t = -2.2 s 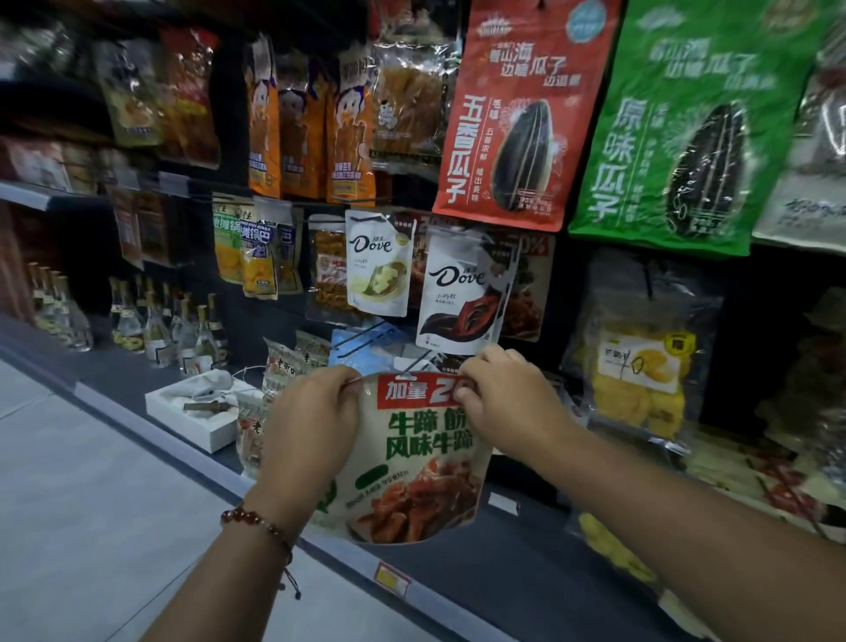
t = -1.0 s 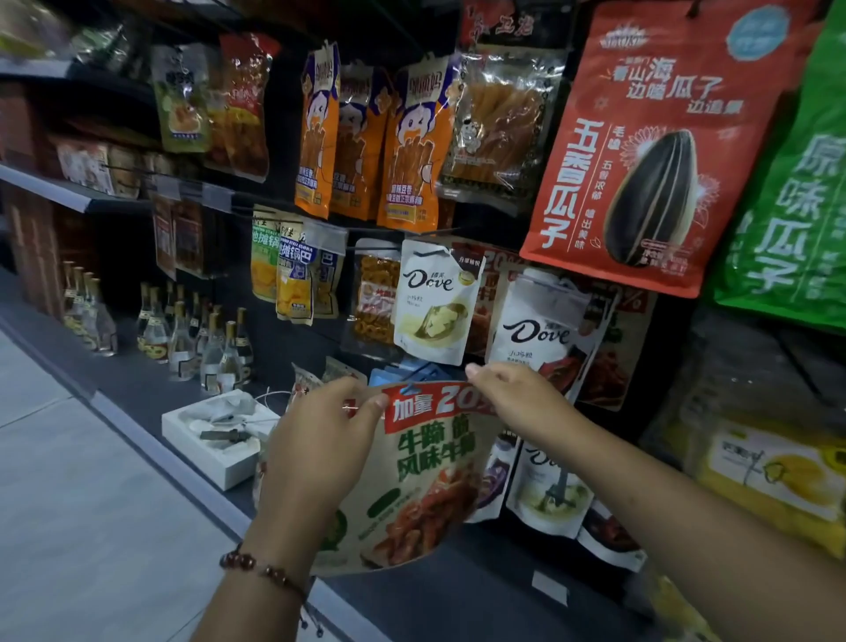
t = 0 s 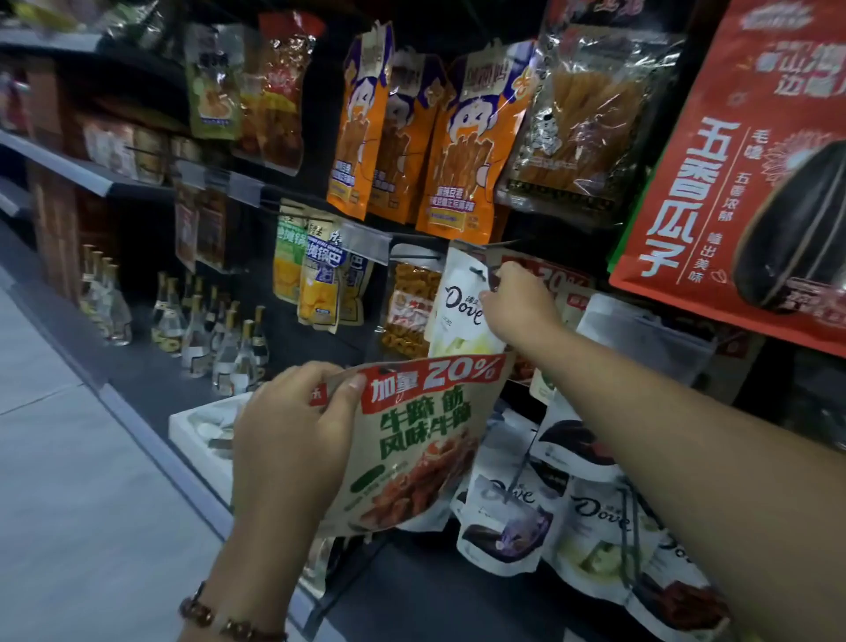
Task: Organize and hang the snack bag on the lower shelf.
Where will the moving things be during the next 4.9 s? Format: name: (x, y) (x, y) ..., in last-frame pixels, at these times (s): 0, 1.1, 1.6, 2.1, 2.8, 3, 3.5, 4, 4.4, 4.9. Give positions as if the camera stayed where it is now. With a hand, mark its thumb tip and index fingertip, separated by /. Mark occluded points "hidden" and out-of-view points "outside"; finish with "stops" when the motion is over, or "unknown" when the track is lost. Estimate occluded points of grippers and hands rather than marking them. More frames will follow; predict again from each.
beige beef tendon snack bag: (397, 443) (447, 321) (478, 339) (469, 332) stops
Dove white chocolate pouch: (465, 311) (701, 468) (714, 501) outside (513, 641) (494, 610) (506, 562) (505, 548) (516, 543) (519, 555)
left hand: (355, 371)/(353, 385) (454, 257)/(440, 270) (471, 283)/(440, 257) (536, 479)/(512, 410) (505, 559)/(504, 585) (488, 530)/(491, 540) (482, 503)/(490, 504) (487, 487)/(487, 487) (502, 492)/(478, 479) (482, 606)/(457, 525)
right hand: (489, 286)/(495, 287) (747, 392)/(766, 396) (759, 414)/(785, 435) (742, 601)/(772, 623) (538, 588)/(547, 597) (532, 556)/(535, 565) (552, 521)/(542, 516) (551, 519)/(544, 509) (552, 536)/(569, 499) (534, 639)/(570, 573)

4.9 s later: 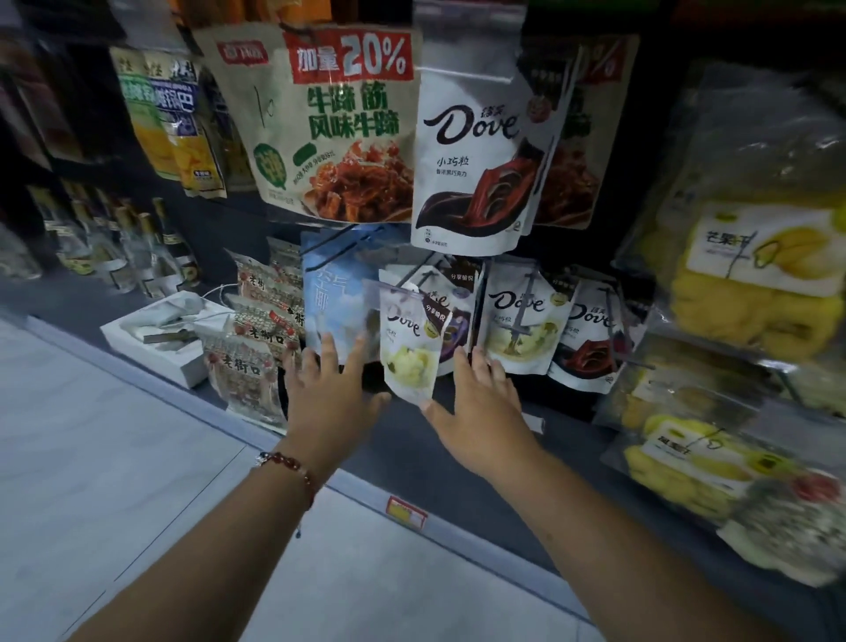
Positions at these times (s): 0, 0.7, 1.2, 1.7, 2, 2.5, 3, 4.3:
Dove dark chocolate pouch: (480, 148) (480, 148) (480, 148) (471, 156) (472, 174) (491, 341) (476, 486) (506, 380)
left hand: (389, 387)/(358, 331) (459, 176)/(445, 31) (427, 158)/(420, 77) (449, 144)/(440, 156) (439, 150)/(450, 166) (448, 288)/(445, 292) (463, 423)/(466, 415) (491, 331)/(483, 328)
right hand: (424, 393)/(460, 340) (545, 175)/(568, 63) (525, 148)/(551, 49) (527, 100)/(527, 112) (532, 92)/(532, 116) (574, 231)/(580, 261) (541, 412)/(531, 428) (560, 346)/(559, 346)

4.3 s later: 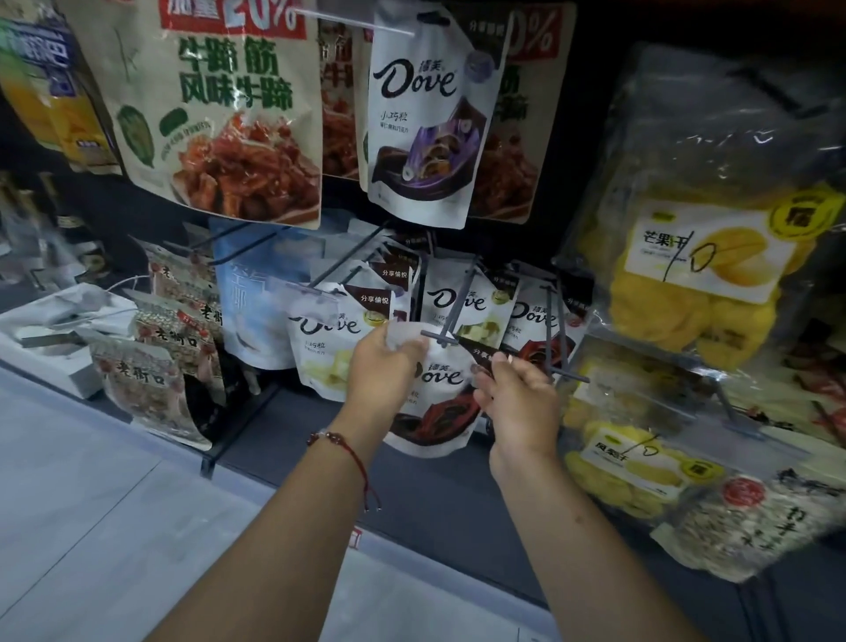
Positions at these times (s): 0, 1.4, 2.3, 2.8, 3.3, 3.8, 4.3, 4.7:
Dove dark chocolate pouch: (439, 390) (446, 367) stops
Dove purple hazelnut chocolate pouch: (434, 116) (434, 116) (434, 116) (426, 122) (397, 164) (435, 354) outside (527, 632)
left hand: (421, 337)/(415, 332) (366, 481)/(331, 386) (388, 226)/(380, 120) (384, 227)/(378, 144) (340, 278)/(345, 180) (280, 335)/(236, 238) (434, 537)/(453, 515) (462, 504)/(477, 489)
right hand: (496, 354)/(494, 354) (435, 506)/(471, 412) (457, 206)/(469, 119) (446, 118)/(463, 157) (442, 178)/(441, 197) (498, 316)/(508, 353) (563, 583)/(567, 598) (583, 532)/(568, 516)

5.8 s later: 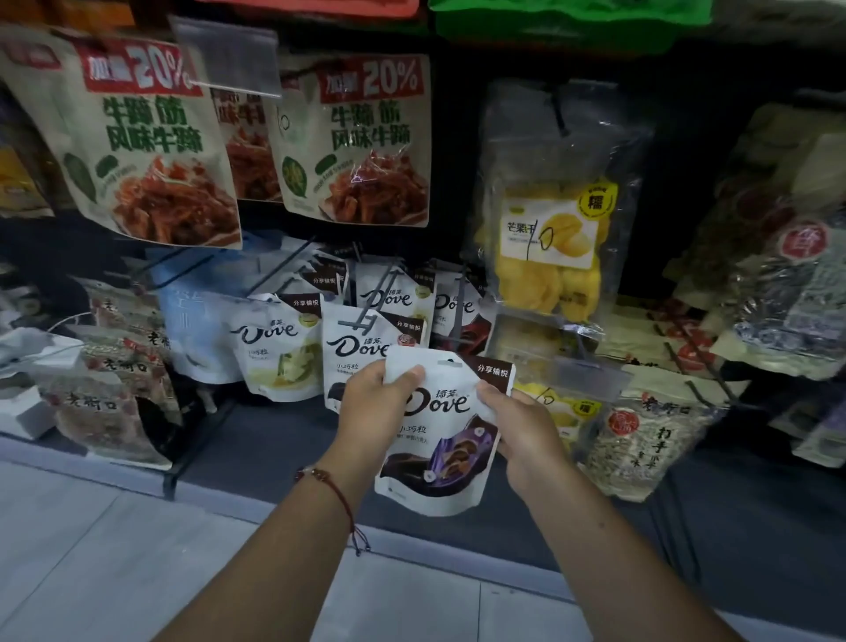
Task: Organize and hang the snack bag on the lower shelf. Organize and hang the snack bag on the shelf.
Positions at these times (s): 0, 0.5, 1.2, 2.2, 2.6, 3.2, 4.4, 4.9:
Dove purple hazelnut chocolate pouch: (443, 429) (443, 405) (444, 376) (449, 370) stops
left hand: (417, 365)/(422, 371) (421, 347)/(426, 358) (409, 340)/(411, 351) (522, 516)/(497, 445) outside outside unknown
right hand: (475, 380)/(473, 388) (475, 367)/(472, 375) (489, 348)/(476, 362) (647, 550)/(652, 486) outside outside unknown

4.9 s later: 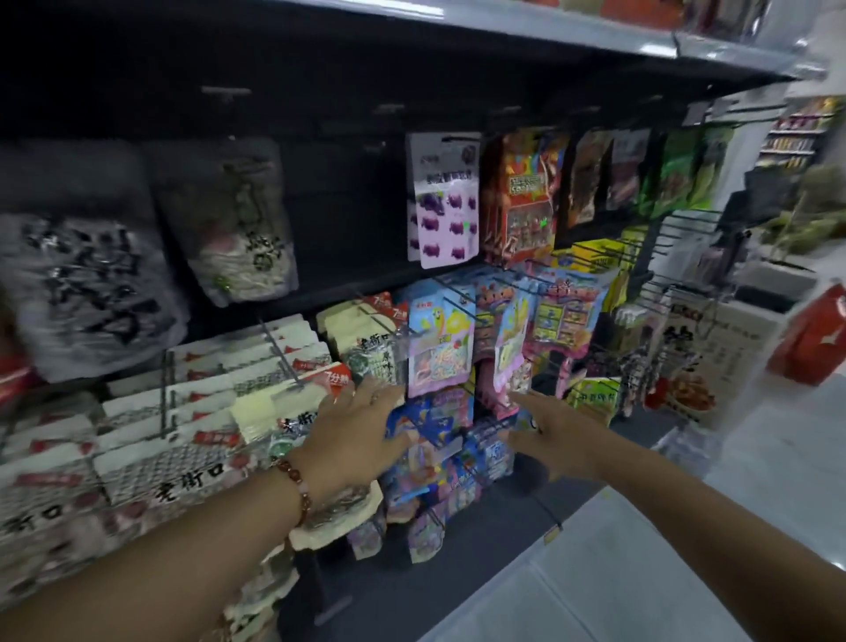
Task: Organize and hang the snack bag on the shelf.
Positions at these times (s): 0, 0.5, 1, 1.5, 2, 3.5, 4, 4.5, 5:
left hand: (416, 428)/(402, 377) (202, 479)/(205, 409) (17, 544)/(10, 464) outside outside outside outside outside outside
right hand: (497, 431)/(505, 385) (274, 473)/(302, 405) (66, 522)/(90, 439) outside outside outside outside outside outside

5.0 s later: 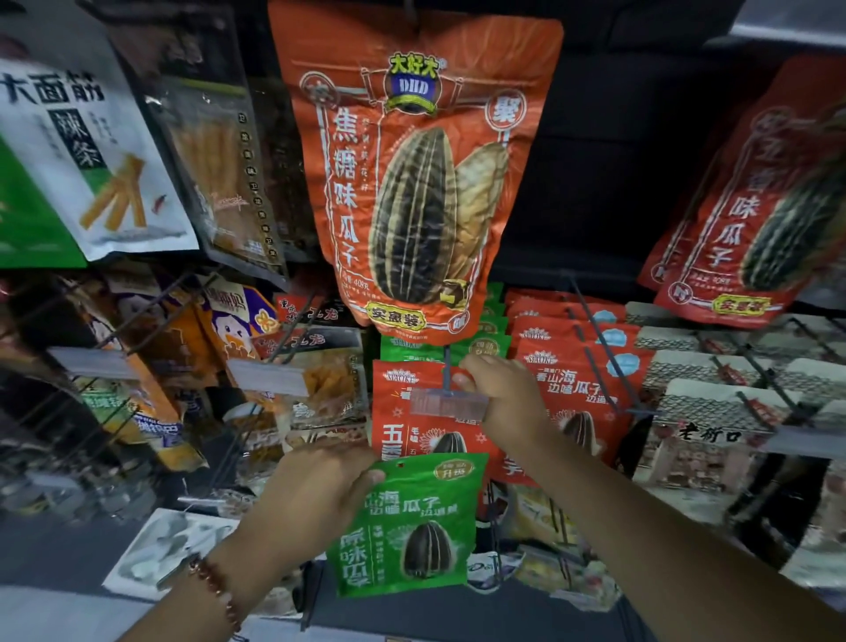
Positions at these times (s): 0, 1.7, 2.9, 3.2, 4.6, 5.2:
green sunflower seed bag: (410, 523) hidden (444, 410) stops
red sunflower seed bag: (430, 421) hidden (583, 536) (571, 525) (593, 458) (592, 450)

